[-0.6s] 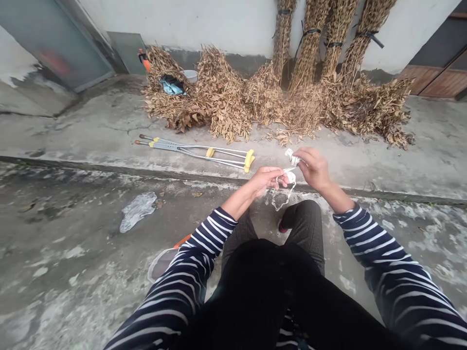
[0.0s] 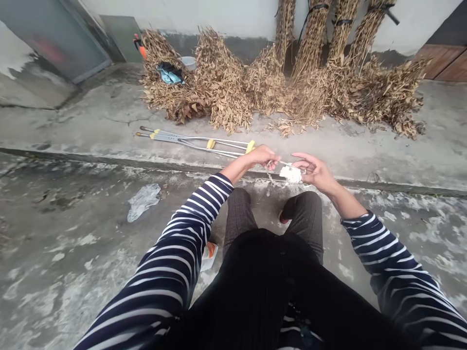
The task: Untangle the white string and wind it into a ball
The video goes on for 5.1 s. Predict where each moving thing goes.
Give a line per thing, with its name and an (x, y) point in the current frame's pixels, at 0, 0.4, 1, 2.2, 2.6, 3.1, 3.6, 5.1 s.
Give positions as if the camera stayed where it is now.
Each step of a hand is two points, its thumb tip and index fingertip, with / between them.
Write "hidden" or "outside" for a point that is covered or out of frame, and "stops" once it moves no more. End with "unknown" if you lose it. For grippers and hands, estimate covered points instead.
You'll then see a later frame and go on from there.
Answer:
wound bundle of white string: (292, 174) (294, 162) (306, 148) (289, 164) (303, 160) (334, 120) (332, 125) (335, 186)
left hand: (282, 159)/(275, 165) (296, 173)/(299, 162) (288, 189)/(284, 193) (296, 164)/(293, 174) (300, 171)/(298, 177) (293, 154)/(295, 160) (297, 166)/(300, 170) (289, 183)/(294, 176)
right hand: (294, 179)/(291, 157) (294, 164)/(294, 157) (311, 154)/(306, 146) (292, 167)/(289, 164) (301, 165)/(301, 158) (338, 124)/(345, 110) (335, 126)/(340, 117) (337, 185)/(333, 183)

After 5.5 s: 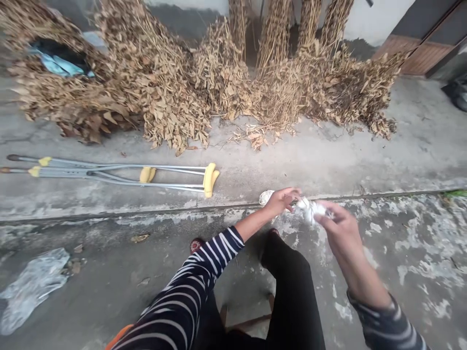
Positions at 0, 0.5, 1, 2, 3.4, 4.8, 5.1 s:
wound bundle of white string: (309, 209) (348, 210) hidden (312, 347) (437, 215) (340, 296) (295, 278)
left hand: (294, 196)/(298, 192) (336, 217)/(328, 195) (347, 290)/(336, 284) (272, 273)/(264, 297) (234, 257)/(238, 262) (227, 240)/(237, 220) (298, 271)/(298, 256)
right hand: (313, 214)/(316, 203) (365, 246)/(368, 215) unknown

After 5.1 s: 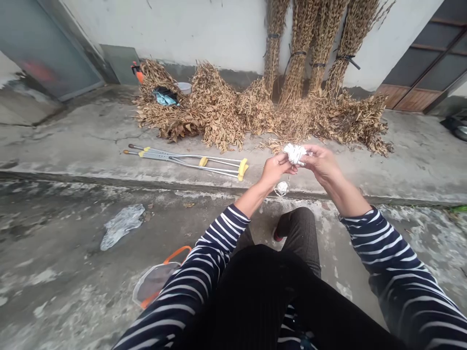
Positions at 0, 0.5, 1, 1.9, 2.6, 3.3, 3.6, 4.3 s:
wound bundle of white string: (295, 154) (299, 151) (285, 186) (292, 168) (306, 158) (292, 166) (301, 160) (297, 159)
left hand: (296, 162)/(297, 159) (277, 188)/(282, 190) (273, 165)/(273, 171) (292, 181)/(289, 186) (269, 192)/(268, 183) (287, 172)/(289, 176) (280, 186)/(282, 188) (281, 191)/(280, 200)
right hand: (294, 158)/(298, 150) (299, 158)/(301, 151) (287, 189)/(285, 182) (291, 174)/(293, 164) (307, 162)/(310, 153) (293, 171)/(294, 163) (300, 166)/(304, 155) (301, 162)/(293, 158)

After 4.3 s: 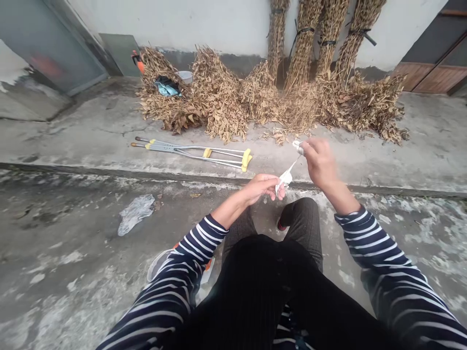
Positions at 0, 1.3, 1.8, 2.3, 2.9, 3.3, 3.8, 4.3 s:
wound bundle of white string: (299, 147) (290, 171) (287, 175) (296, 171) (303, 156) (300, 162) (292, 176) (294, 186)
left hand: (282, 180)/(281, 190) (288, 181)/(292, 172) (292, 180)/(289, 180) (293, 184)/(288, 168) (292, 183)/(295, 186) (293, 184)/(288, 194) (282, 173)/(278, 179) (287, 174)/(280, 182)
right hand: (304, 150)/(295, 146) (292, 177)/(293, 167) (287, 184)/(291, 168) (293, 173)/(301, 164) (299, 158)/(307, 158) (298, 164)/(302, 158) (300, 181)/(290, 174) (296, 190)/(291, 179)

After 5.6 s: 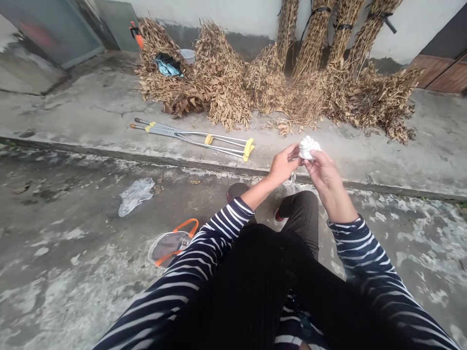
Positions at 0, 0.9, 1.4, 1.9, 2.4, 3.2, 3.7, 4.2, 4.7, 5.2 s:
wound bundle of white string: (309, 148) (314, 151) (319, 154) (314, 162) (318, 163) (307, 149) (301, 165) (300, 158) (287, 155) (265, 170)
left hand: (305, 159)/(305, 144) (300, 171)/(298, 173) (280, 155)/(282, 148) (306, 166)/(303, 164) (303, 164)/(298, 172) (296, 175)/(291, 185) (294, 164)/(283, 170) (296, 159)/(301, 154) (291, 153)/(289, 149) (267, 168)/(268, 173)
right hand: (306, 150)/(310, 148) (316, 150)/(316, 150) (319, 156)/(320, 153) (314, 163)/(314, 158) (319, 165)/(318, 155) (304, 152)/(314, 148) (297, 173)/(300, 163) (300, 158)/(300, 154) (296, 157)/(294, 155) (279, 182)/(289, 170)

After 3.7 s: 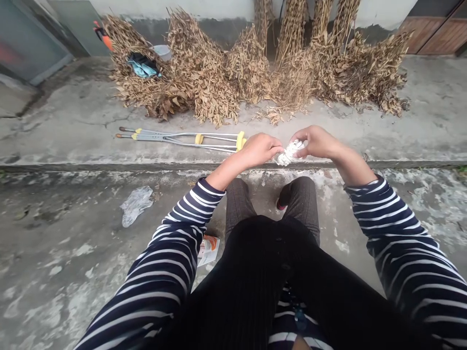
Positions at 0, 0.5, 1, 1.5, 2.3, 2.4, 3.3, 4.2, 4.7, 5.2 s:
wound bundle of white string: (292, 151) (290, 144) (278, 142) (257, 161) (260, 155) (261, 151) (287, 133) (286, 122) (296, 110) (298, 113)
round spool of white string: (283, 157) (283, 157) (282, 163) (282, 165) (270, 177) (269, 178) (279, 183) stops
left hand: (284, 151)/(274, 158) (286, 145)/(291, 139) (281, 140)/(279, 136) (258, 159)/(261, 163) (262, 153)/(264, 157) (263, 148)/(264, 153) (291, 143)/(290, 126) (283, 131)/(281, 134) (279, 140)/(278, 147) (263, 140)/(265, 135)
right hand: (289, 159)/(291, 149) (289, 143)/(290, 140) (288, 144)/(286, 142) (277, 172)/(285, 158) (267, 175)/(273, 168) (264, 168)/(269, 164) (284, 147)/(279, 121) (284, 120)/(287, 123) (292, 112)/(295, 112) (296, 115)/(296, 112)

